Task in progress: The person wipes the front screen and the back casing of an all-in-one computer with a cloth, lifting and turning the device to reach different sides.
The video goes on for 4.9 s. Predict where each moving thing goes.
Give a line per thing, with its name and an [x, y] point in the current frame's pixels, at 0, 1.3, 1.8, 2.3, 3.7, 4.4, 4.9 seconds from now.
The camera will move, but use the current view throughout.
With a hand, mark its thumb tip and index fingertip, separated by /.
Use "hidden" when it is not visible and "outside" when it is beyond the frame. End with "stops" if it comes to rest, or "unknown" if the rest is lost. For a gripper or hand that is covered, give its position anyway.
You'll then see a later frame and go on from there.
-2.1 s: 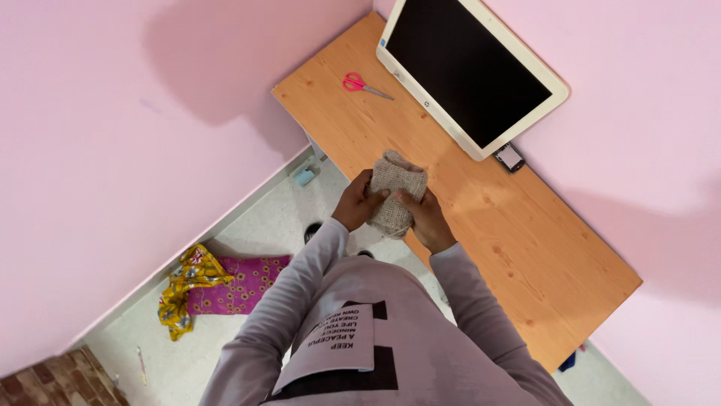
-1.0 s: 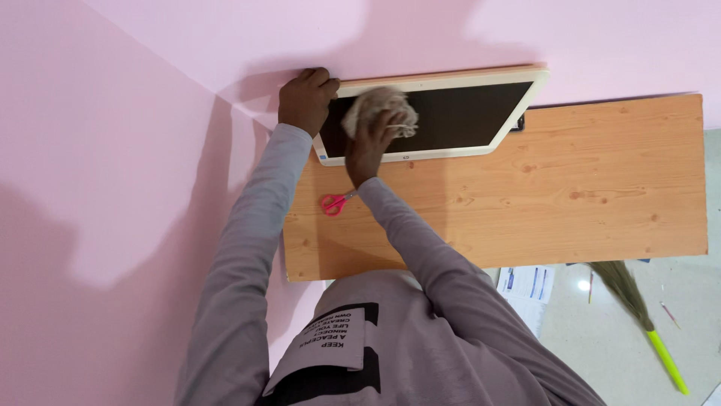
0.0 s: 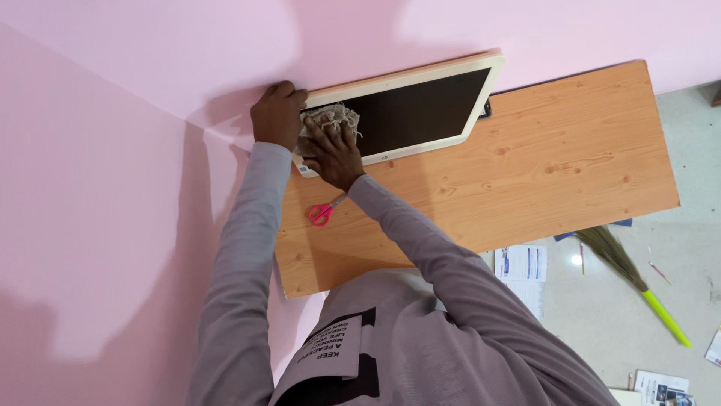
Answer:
grey-beige knitted cloth: [329, 126] [330, 149] [426, 128] [339, 121] [480, 43] [462, 55] [451, 100]
left hand: [296, 104]/[305, 97] [303, 100]/[310, 93] [301, 101]/[308, 94] [304, 102]/[312, 92] [331, 128]/[316, 106] [323, 128]/[306, 107] [320, 127]/[305, 101]
right hand: [307, 157]/[309, 129] [348, 136]/[330, 135] [449, 110]/[434, 110] [331, 142]/[321, 132] [472, 64]/[479, 34] [447, 81]/[455, 54] [459, 95]/[464, 70]

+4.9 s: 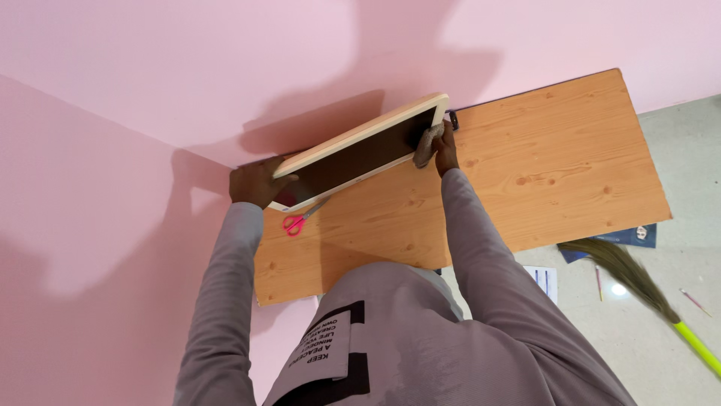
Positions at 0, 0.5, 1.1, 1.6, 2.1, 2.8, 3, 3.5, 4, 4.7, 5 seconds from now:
white all-in-one computer: [358, 155] [372, 147] [340, 174] [338, 170] [317, 151] [331, 150] [337, 151] [340, 150] [343, 156] [341, 163] [339, 156]
grey-beige knitted cloth: [428, 144] [466, 103] [379, 125] [405, 106] [382, 169] [340, 168] [324, 166] [323, 171] [369, 199] [364, 190] [339, 178]
left hand: [297, 178]/[284, 157] [301, 202]/[290, 187] [308, 203]/[299, 193] [298, 169]/[287, 163] [267, 173]/[261, 166] [294, 183]/[284, 175] [284, 203]/[283, 169] [293, 200]/[292, 173] [306, 206]/[302, 187] [313, 208]/[308, 189] [305, 221]/[304, 179]
right hand: [435, 139]/[438, 116] [455, 111]/[469, 88] [369, 143]/[370, 113] [383, 132]/[408, 90] [387, 165]/[395, 141] [326, 188]/[339, 150] [309, 196]/[301, 168] [308, 206]/[304, 177] [391, 180]/[372, 177] [360, 199]/[375, 169] [327, 217]/[350, 172]

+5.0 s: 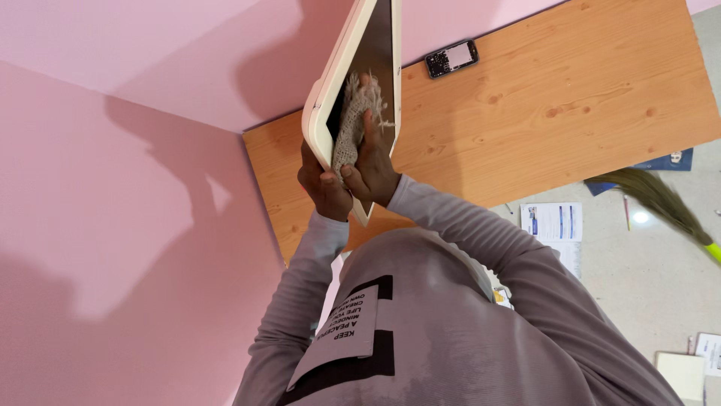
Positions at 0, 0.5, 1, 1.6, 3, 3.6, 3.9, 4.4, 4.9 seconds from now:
white all-in-one computer: [358, 96] [360, 93] [359, 104] [364, 102] [402, 92] [375, 93] [418, 91] [434, 97] [373, 111]
grey-beige knitted cloth: [357, 122] [360, 150] [389, 117] [395, 62] [439, 57] [384, 177] [369, 210] [382, 174] [394, 138]
left hand: [325, 177]/[317, 126] [319, 175]/[316, 124] [323, 176]/[320, 126] [374, 158]/[336, 123] [401, 168]/[367, 125] [368, 149]/[338, 113] [381, 157]/[354, 119] [394, 180]/[374, 143] [368, 195]/[345, 160]
right hand: [346, 168]/[370, 114] [355, 197]/[345, 167] [396, 100]/[404, 77] [402, 60]/[402, 32] [418, 107]/[441, 52] [387, 155]/[363, 163] [380, 142]/[357, 149] [454, 87]/[420, 76] [394, 161]/[397, 128]

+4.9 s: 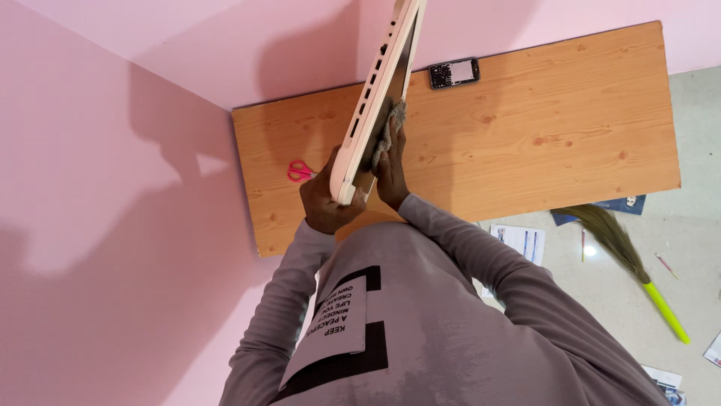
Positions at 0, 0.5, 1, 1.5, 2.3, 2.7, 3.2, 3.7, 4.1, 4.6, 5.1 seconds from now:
white all-in-one computer: [377, 101] [357, 105] [340, 118] [354, 112] [347, 127] [347, 133] [351, 154] [405, 162] [418, 161] [420, 166] [428, 164]
grey-beige knitted cloth: [389, 133] [365, 113] [394, 129] [360, 109] [366, 83] [360, 58] [439, 88] [531, 117] [543, 106] [505, 131] [360, 166]
left hand: [361, 185]/[343, 147] [349, 201]/[322, 150] [330, 194]/[294, 158] [353, 227]/[330, 139] [350, 93]/[343, 73] [324, 109]/[317, 70] [313, 160]/[322, 93] [320, 187]/[317, 159] [334, 192]/[328, 174] [336, 193]/[332, 175] [330, 197]/[327, 186]
right hand: [386, 156]/[392, 124] [366, 165]/[358, 112] [395, 113]/[404, 100] [368, 137]/[365, 89] [379, 93]/[383, 58] [368, 58]/[363, 38] [441, 85]/[439, 73] [558, 124]/[541, 108] [571, 106]/[554, 117] [459, 141]/[462, 131] [319, 201]/[315, 169]

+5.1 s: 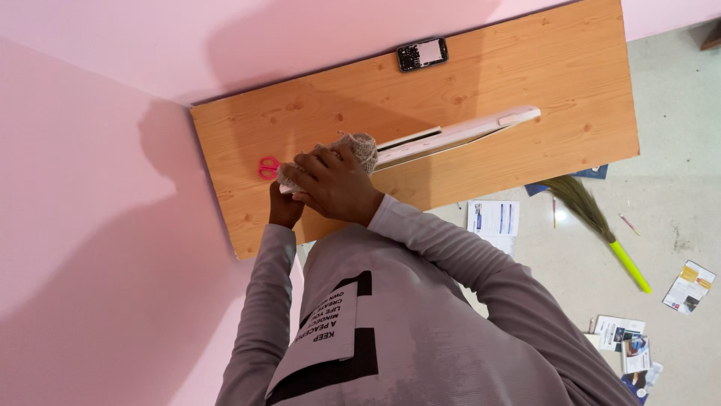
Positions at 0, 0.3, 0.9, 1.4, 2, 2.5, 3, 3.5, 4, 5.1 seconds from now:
white all-in-one computer: [408, 149] [408, 149] [398, 143] [372, 132] [319, 108] [293, 127] [301, 136] [306, 132] [320, 138] [353, 122]
grey-beige knitted cloth: [338, 158] [395, 140] [476, 147] [479, 151] [418, 175] [345, 168] [390, 164] [275, 118] [264, 119] [281, 98]
left hand: [309, 187]/[305, 175] [318, 188]/[312, 170] [292, 133]/[294, 132] [277, 108]/[248, 96] [339, 106]/[282, 91] [306, 134]/[264, 128] [307, 133]/[271, 126] [293, 151]/[279, 144] [312, 156]/[314, 153] [343, 167]/[340, 167]
right hand: [297, 197]/[291, 164] [363, 177]/[362, 143] [455, 163]/[482, 129] [466, 175]/[481, 132] [412, 190]/[419, 163] [350, 178]/[335, 147] [388, 161]/[382, 146] [269, 125]/[255, 98] [261, 141]/[244, 114] [270, 128]/[258, 110]

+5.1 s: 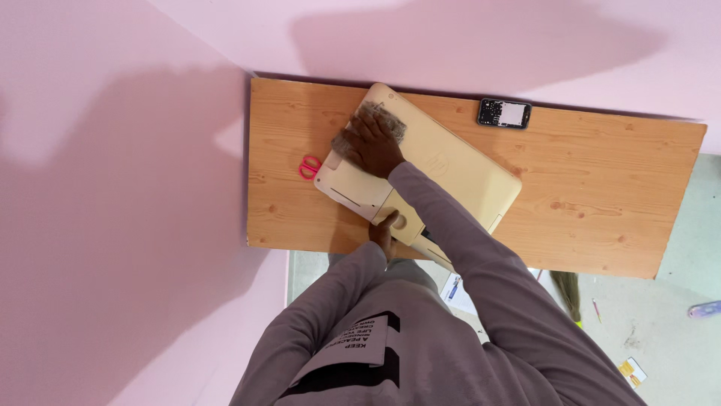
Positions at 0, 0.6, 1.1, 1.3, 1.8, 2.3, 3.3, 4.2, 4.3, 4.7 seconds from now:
white all-in-one computer: [419, 175] [411, 172] [413, 178] [409, 185] [407, 197] [411, 196] [412, 188] stops
grey-beige knitted cloth: [370, 133] [476, 151] [487, 224] [456, 263] [473, 237] [479, 224] [347, 177] [369, 136] [361, 146] [354, 162]
left hand: [395, 213]/[387, 208] [390, 215]/[384, 210] [387, 222]/[382, 216] [385, 227]/[380, 221] [380, 234]/[377, 230] [364, 227]/[382, 227] [354, 223]/[387, 225] stops
right hand: [348, 155]/[342, 134] [457, 150]/[468, 137] [480, 225]/[501, 223] [461, 263]/[482, 259] [468, 238]/[490, 229] [455, 213]/[472, 199] [350, 206]/[341, 181] [369, 157]/[359, 128] [354, 169]/[347, 140] [343, 190]/[340, 159]

